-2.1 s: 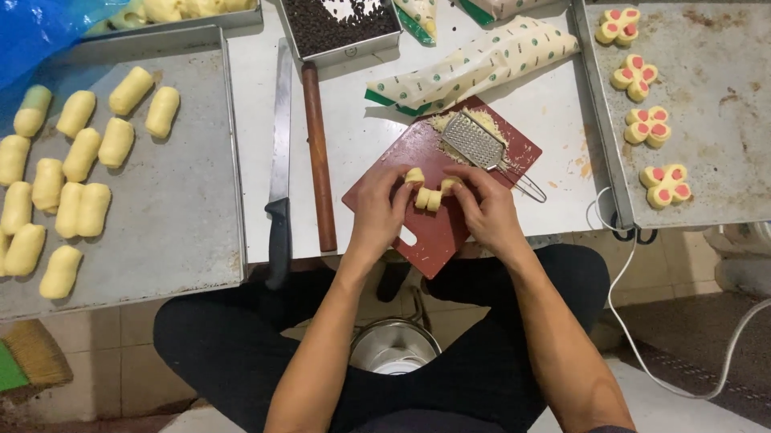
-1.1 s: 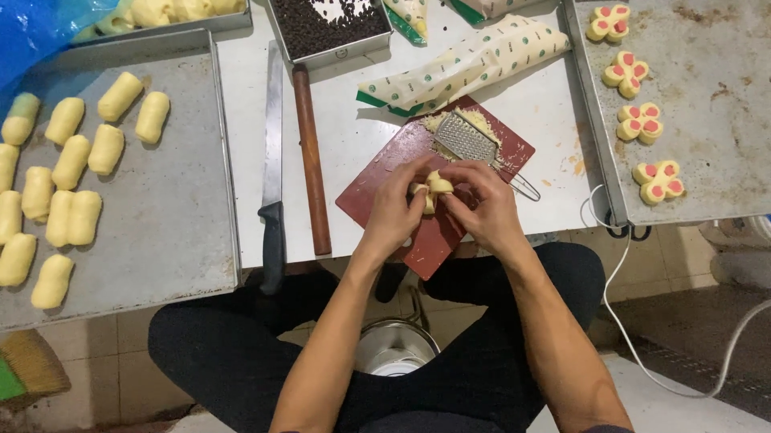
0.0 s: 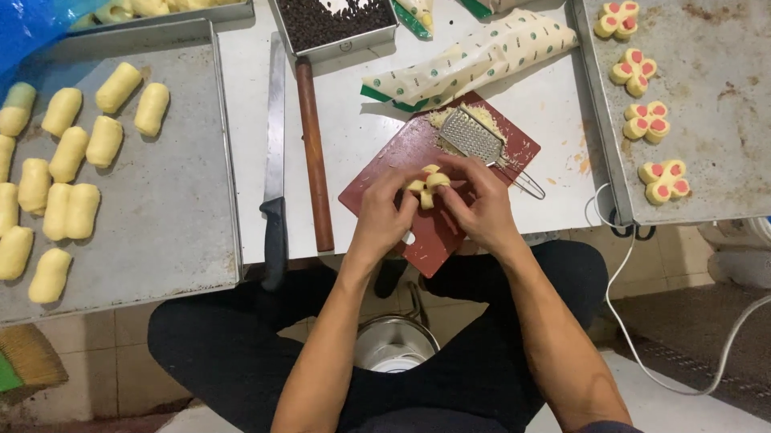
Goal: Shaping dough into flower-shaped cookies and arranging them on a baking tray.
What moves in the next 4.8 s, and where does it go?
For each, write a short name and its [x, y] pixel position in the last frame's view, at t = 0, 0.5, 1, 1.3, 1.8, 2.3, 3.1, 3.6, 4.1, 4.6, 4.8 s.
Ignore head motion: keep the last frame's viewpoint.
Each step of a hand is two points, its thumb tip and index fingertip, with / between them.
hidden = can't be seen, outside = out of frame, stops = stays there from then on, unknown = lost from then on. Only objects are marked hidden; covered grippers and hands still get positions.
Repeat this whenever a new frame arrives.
flower-shaped dough with pink centers: [428, 185] [427, 185] [421, 188] [421, 186] [420, 191] [410, 182] [418, 193] stops
left hand: [413, 195]/[424, 173] [431, 196]/[425, 179] [431, 194]/[426, 173] [427, 198]/[426, 179] [421, 191]/[421, 178] [398, 174]/[396, 165] [418, 188]/[409, 178] [427, 195]/[409, 178] [423, 208]/[404, 197] [405, 191]/[412, 182] [412, 192]/[420, 186]
right hand: [439, 186]/[437, 157] [457, 174]/[449, 151] [440, 181]/[429, 169] [433, 162]/[437, 154] [420, 185]/[415, 162] [432, 172]/[422, 156] [427, 190]/[432, 173] [424, 183]/[425, 163] [417, 187]/[423, 175] [430, 186]/[429, 173] [420, 211]/[428, 196]

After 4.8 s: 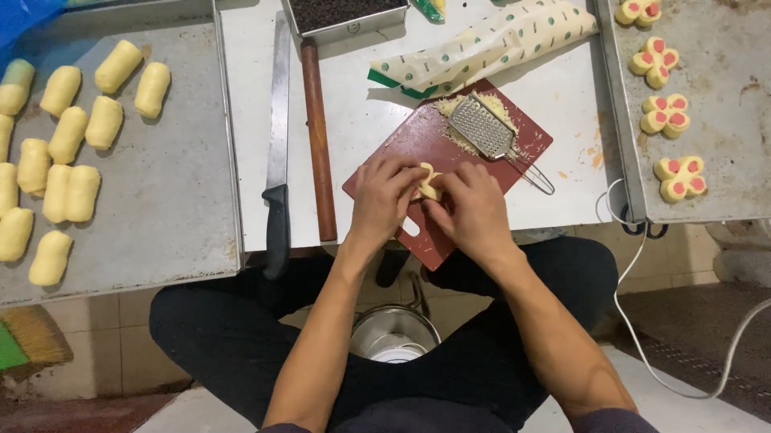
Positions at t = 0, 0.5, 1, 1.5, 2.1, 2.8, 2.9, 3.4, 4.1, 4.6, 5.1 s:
left hand: [419, 182]/[427, 176] [432, 200]/[427, 177] [426, 193]/[420, 175] [425, 193]/[416, 175] [424, 188]/[426, 171] [415, 186]/[407, 178] [419, 189]/[413, 184] [421, 201]/[418, 186] [416, 194]/[412, 186] [430, 199]/[414, 177] [416, 196]/[404, 186]
right hand: [427, 202]/[435, 186] [441, 235]/[428, 211] [433, 179]/[445, 174] [438, 180]/[445, 168] [442, 173]/[445, 160] [447, 173]/[452, 167] [437, 174]/[446, 172] [431, 203]/[438, 191] [439, 224]/[428, 199] [456, 191]/[457, 190] [427, 198]/[443, 193]

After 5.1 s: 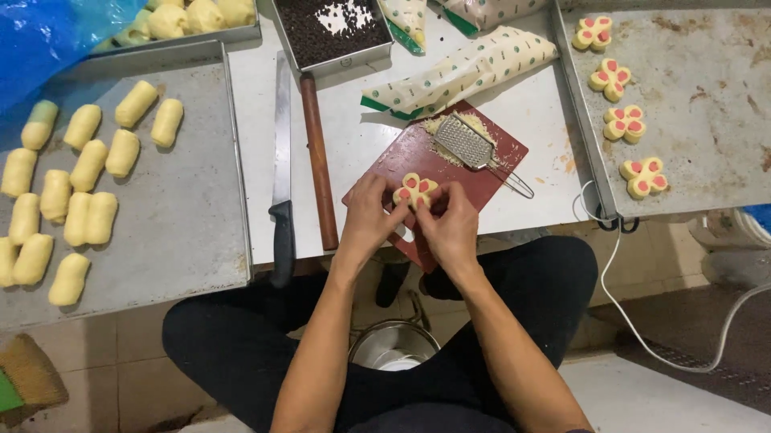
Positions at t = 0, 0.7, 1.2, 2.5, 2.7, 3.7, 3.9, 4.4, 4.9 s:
flower-shaped dough with pink centers: [414, 191] [424, 199] [445, 202] [662, 24] [650, 34] stops
left hand: [408, 204]/[397, 196] [425, 208]/[411, 190] [446, 199]/[440, 184] [426, 187]/[426, 176] [425, 187]/[425, 176] [426, 188]/[426, 175] [427, 187]/[428, 175] [419, 196]/[422, 186] [418, 199]/[420, 187]
right hand: [418, 205]/[433, 200] [427, 196]/[436, 185] [445, 206]/[460, 182] [665, 15]/[677, 15] [655, 29]/[673, 26] [657, 38]/[650, 33] outside outside outside

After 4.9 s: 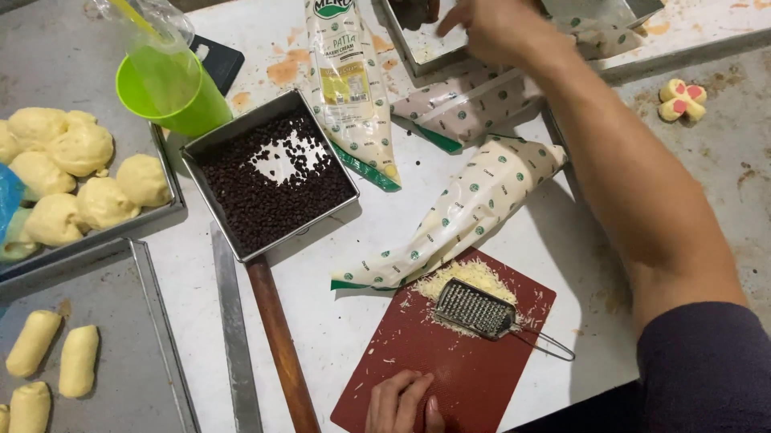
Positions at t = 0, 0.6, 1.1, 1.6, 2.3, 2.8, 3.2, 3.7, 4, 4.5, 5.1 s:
filled yellow dough roll: [78, 361] [78, 361] [78, 361] [78, 361] [78, 361] [80, 340] outside outside outside outside outside
long knife with black handle: [236, 343] [236, 343] [236, 343] [236, 343] [236, 343] [236, 343] [236, 343] [253, 364] [258, 405] [437, 339] [530, 394]
left hand: [431, 395]/[431, 374] [428, 394]/[432, 376] [430, 397]/[432, 375] [426, 406]/[424, 386] outside [106, 331]/[66, 335] outside outside outside outside outside/[409, 407]
right hand: [476, 32]/[439, 34] [425, 10]/outside [447, 11]/[432, 6] outside outside outside outside outside outside outside outside

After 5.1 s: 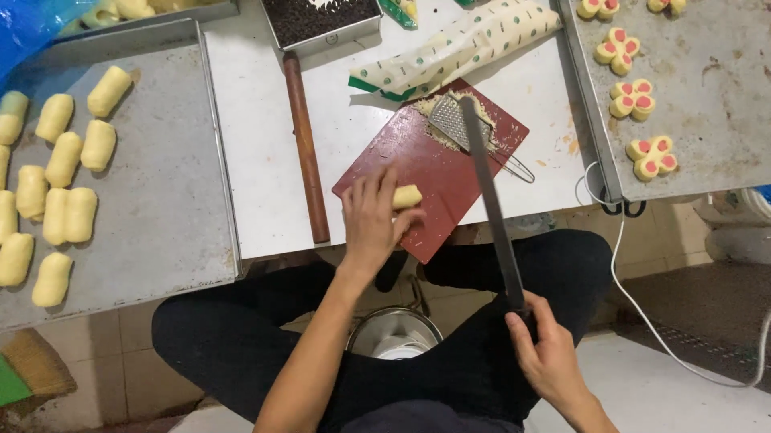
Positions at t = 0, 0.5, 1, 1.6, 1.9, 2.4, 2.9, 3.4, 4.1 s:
filled yellow dough roll: [402, 197] [406, 177] stops
long knife with black handle: [495, 216] [476, 244] [467, 253] [465, 253] [465, 252] [468, 258] [459, 256] [457, 255] [455, 262]
left hand: [425, 208]/[399, 163] [414, 184]/[403, 171] [411, 182]/[401, 170] [410, 182]/[400, 170] [410, 183]/[400, 171] [412, 182]/[400, 171] [398, 190]/[390, 177] [400, 188]/[391, 178] [388, 195]/[384, 180]
right hand: [511, 317]/[512, 296] [512, 335]/[516, 285] [512, 343]/[508, 290] [508, 343]/[502, 290] [508, 342]/[501, 291] [517, 362]/[506, 302] [499, 353]/[492, 295] [495, 350]/[486, 294] [492, 361]/[485, 302]

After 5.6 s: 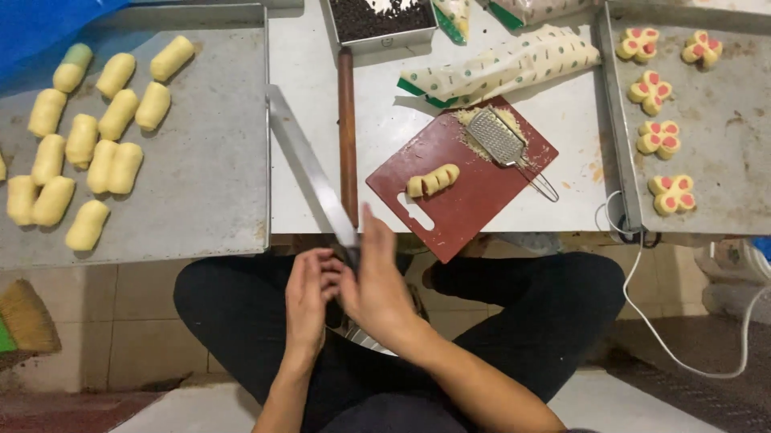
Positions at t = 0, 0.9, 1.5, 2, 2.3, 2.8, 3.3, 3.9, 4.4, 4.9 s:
filled yellow dough roll: [432, 182] [433, 180] [430, 151] [424, 141] [427, 142] [417, 149] [419, 147] [428, 146] [419, 136] [418, 140]
long knife with black handle: [323, 190] [310, 153] stops
left hand: [311, 257]/[328, 250] [425, 203]/[415, 174] [418, 140]/[406, 125] [414, 131]/[421, 118] [417, 149]/[414, 116] [416, 164]/[412, 145] [418, 159]/[419, 147] [423, 153]/[433, 138] [414, 136]/[421, 129] [419, 144]/[412, 127]
right hand: [350, 273]/[368, 204] [449, 189]/[433, 162] [438, 179]/[431, 151] [445, 153]/[429, 129] [438, 168]/[432, 137] [429, 168]/[424, 146] [429, 168]/[425, 142] [431, 154]/[437, 142] [425, 156]/[421, 136] [422, 163]/[432, 126]

